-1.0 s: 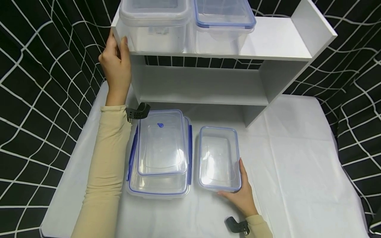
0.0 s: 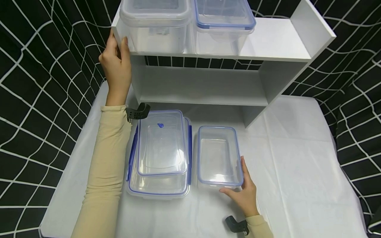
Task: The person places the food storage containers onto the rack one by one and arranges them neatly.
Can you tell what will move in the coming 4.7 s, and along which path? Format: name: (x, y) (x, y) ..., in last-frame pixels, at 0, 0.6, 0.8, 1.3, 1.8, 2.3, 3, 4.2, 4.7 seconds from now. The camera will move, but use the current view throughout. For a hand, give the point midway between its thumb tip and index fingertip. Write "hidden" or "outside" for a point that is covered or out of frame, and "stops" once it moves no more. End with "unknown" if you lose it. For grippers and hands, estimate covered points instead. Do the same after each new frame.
deep clear container with light blue lid rim: (219, 157) (216, 158) (216, 157) (215, 156) (221, 154) (245, 144) (306, 92) (297, 44) (296, 36)
left hand: (137, 39) (138, 39) (137, 39) (137, 39) (137, 40) (137, 40) (137, 39) (137, 45) (142, 57)
right hand: (236, 170) (232, 171) (231, 171) (231, 170) (236, 169) (260, 167) (308, 138) (317, 78) unknown

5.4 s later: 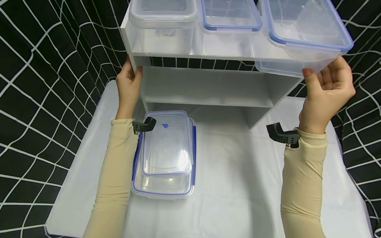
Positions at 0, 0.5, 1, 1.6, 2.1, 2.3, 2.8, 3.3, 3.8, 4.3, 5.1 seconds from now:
shallow clear container with blue lid vent: (167, 142) (167, 142) (167, 142) (167, 142) (167, 142) (167, 142) (167, 142) (167, 142) (167, 142) (170, 142) (179, 146)
right hand: (311, 64) (309, 61) (307, 62) (304, 75) (246, 121) (230, 130) (209, 145) (195, 156) (191, 159) (193, 157) (202, 161)

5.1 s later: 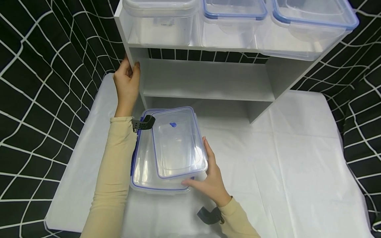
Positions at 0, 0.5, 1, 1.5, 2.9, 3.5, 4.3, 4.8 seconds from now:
shallow clear container with blue lid vent: (179, 142) (180, 142) (187, 138) (198, 128) (197, 93) (192, 82) (189, 80) (183, 76)
right hand: (202, 157) (203, 157) (210, 155) (219, 148) (219, 113) (214, 102) (215, 103) (210, 97)

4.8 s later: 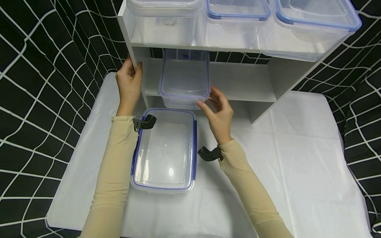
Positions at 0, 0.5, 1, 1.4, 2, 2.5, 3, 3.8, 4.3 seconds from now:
shallow clear container with blue lid vent: (185, 75) (180, 72) stops
right hand: (211, 97) (206, 93) (205, 94) (206, 100) (210, 113) (215, 129) (214, 142) (203, 161) (198, 168)

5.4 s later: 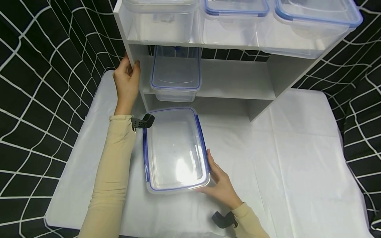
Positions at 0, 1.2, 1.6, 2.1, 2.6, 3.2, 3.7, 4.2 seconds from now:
large clear container with dark blue clips: (176, 150) (177, 152) (187, 156) (200, 157) (200, 157) (199, 155) (208, 154) (215, 152)
right hand: (209, 166) (209, 170) (219, 175) (229, 177) (228, 179) (226, 176) (237, 178) (240, 177)

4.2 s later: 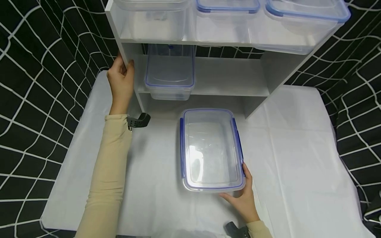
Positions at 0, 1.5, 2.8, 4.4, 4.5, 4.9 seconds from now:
large clear container with dark blue clips: (211, 150) (201, 143) (210, 137) hidden (262, 105) (244, 91)
right hand: (236, 174) (220, 168) (230, 159) unknown

